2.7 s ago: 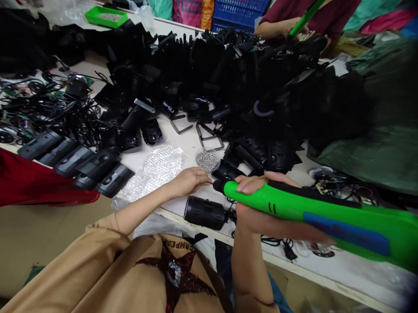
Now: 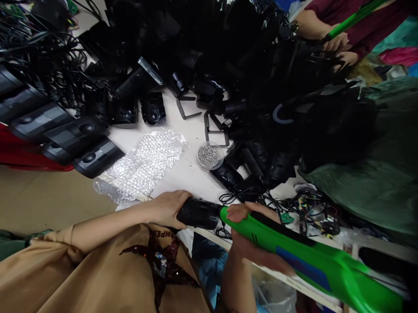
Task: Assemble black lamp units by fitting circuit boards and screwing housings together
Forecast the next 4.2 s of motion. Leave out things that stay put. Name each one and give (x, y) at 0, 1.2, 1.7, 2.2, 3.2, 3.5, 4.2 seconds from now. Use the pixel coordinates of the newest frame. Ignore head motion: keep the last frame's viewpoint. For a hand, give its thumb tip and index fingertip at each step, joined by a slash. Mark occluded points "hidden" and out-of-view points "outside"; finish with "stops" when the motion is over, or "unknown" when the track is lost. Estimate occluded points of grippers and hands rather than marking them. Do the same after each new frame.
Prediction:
green electric screwdriver: (307, 259) hidden hidden hidden outside hidden hidden
black cylindrical lamp housing: (199, 213) (204, 210) (199, 208) (200, 194) (203, 207) (214, 215) (223, 201)
left hand: (189, 230)/(196, 197) (195, 226)/(203, 198) (182, 220)/(202, 192) (192, 187)/(196, 177) (190, 208)/(199, 185) (198, 229)/(218, 197) (191, 119)/(189, 119)
right hand: (306, 282)/(251, 205) outside/(297, 228) unknown

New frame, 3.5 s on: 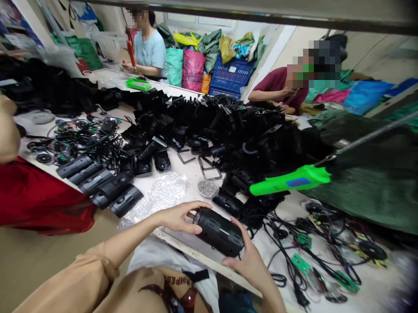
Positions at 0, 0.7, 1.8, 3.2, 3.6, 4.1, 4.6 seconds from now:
green electric screwdriver: (291, 182) (291, 182) (291, 182) (291, 182) (291, 182) (274, 163) (283, 187)
black cylindrical lamp housing: (218, 231) (224, 221) (212, 224) (209, 221) stops
black U-shaped bracket: (187, 156) (191, 157) (206, 223) (207, 229) (201, 225) stops
left hand: (202, 235)/(213, 210) (189, 162)/(188, 163) (201, 225)/(199, 232) (205, 218)/(196, 226) (196, 200)/(193, 204) (208, 186)/(208, 185) (209, 183)/(207, 186)
right hand: (222, 252)/(232, 219) (228, 235)/(245, 221) (212, 241)/(212, 234) (208, 238)/(213, 227) (244, 230)/(275, 223) (244, 171)/(259, 160) (251, 185)/(263, 176)

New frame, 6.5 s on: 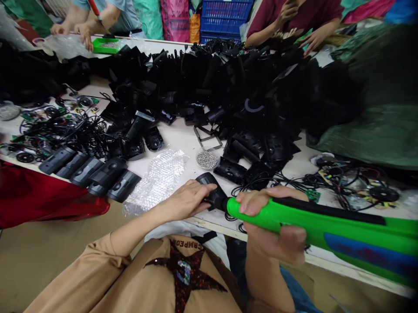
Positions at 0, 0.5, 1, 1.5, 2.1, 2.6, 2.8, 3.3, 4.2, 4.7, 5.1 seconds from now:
green electric screwdriver: hidden hidden (197, 172) (153, 151) (273, 207) hidden hidden hidden hidden hidden hidden
black cylindrical lamp housing: (212, 191) (209, 193) (206, 194) (200, 191) (196, 202) stops
black U-shaped bracket: hidden (203, 200) (202, 201) (201, 202) (202, 211) stops
left hand: (210, 204)/(216, 188) (199, 194)/(217, 174) (200, 196)/(218, 183) (201, 197)/(219, 184) (204, 158)/(207, 159) (207, 158)/(207, 158) (209, 157)/(209, 156) (201, 171)/(203, 173) (199, 182)/(200, 179) stops
right hand: (300, 232)/(278, 195) (269, 189)/(259, 170) (249, 186)/(244, 167) (232, 181)/(226, 170) (291, 197)/(278, 177) (284, 201)/(270, 188) (281, 200)/(272, 182) (356, 247)/(309, 195) (298, 273)/(275, 210) (284, 270)/(271, 208) (304, 272)/(279, 206)

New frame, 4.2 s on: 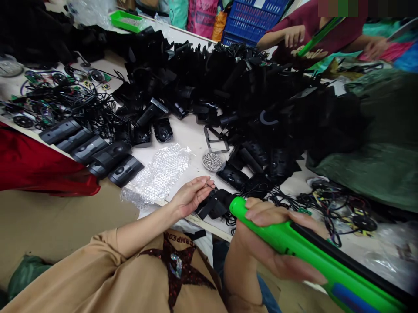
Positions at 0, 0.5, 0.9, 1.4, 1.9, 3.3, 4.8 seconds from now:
green electric screwdriver: (317, 256) (311, 258) (320, 260) (390, 283) (401, 292) (311, 230) (324, 242)
black cylindrical lamp housing: (218, 203) (218, 203) (218, 203) (219, 205) (220, 198) (208, 194) (212, 195)
black U-shaped bracket: (206, 210) (206, 210) (206, 210) (206, 211) (216, 178) (214, 181) (214, 181)
left hand: (205, 181)/(207, 178) (206, 181)/(209, 179) (206, 178)/(210, 178) (215, 191)/(210, 185) (195, 203)/(202, 195) (204, 208)/(214, 187) (205, 208)/(214, 186)
right hand: (320, 282)/(303, 221) (303, 277)/(297, 219) (323, 281)/(305, 218) (363, 273)/(335, 223) (394, 297)/(364, 240) (308, 238)/(286, 199) (325, 253)/(301, 210)

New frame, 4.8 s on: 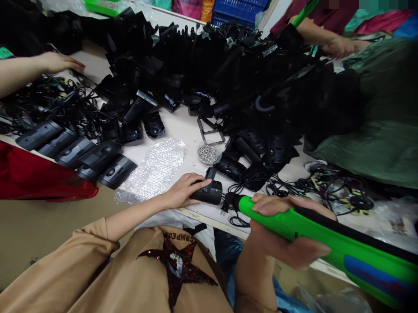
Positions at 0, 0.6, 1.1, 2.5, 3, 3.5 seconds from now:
green electric screwdriver: (330, 239) (318, 218) (290, 197) (250, 175) (308, 181) (326, 121)
black cylindrical lamp housing: (206, 191) (207, 192) (208, 193) (208, 193) (207, 191) (222, 190)
black U-shaped bracket: (210, 175) (211, 175) (210, 175) (211, 175) (210, 174) (221, 166)
left hand: (202, 203)/(210, 180) (203, 203)/(211, 182) (203, 203)/(211, 182) (202, 202)/(211, 182) (200, 202)/(209, 178) (214, 204)/(212, 165)
right hand: (330, 249)/(302, 202) (290, 214)/(270, 182) (279, 195)/(260, 170) (227, 188)/(220, 170) (276, 177)/(259, 160) (266, 215)/(324, 177)

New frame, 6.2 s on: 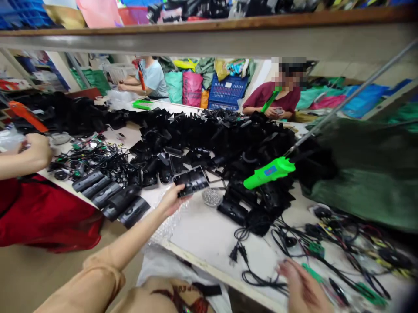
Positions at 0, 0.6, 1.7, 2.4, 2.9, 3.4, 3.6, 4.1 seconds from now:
black housing half shell: (191, 181) (208, 247) (192, 241) (189, 239) (189, 235) (196, 238) (199, 239) (206, 241)
left hand: (185, 185)/(186, 181) (197, 234)/(196, 213) unknown
right hand: (282, 264)/(285, 256) (224, 254)/(224, 244) (195, 266)/(196, 260) (195, 268)/(202, 260) (191, 269)/(200, 258) (192, 265)/(204, 248) (201, 252)/(213, 235) (211, 248)/(220, 232)

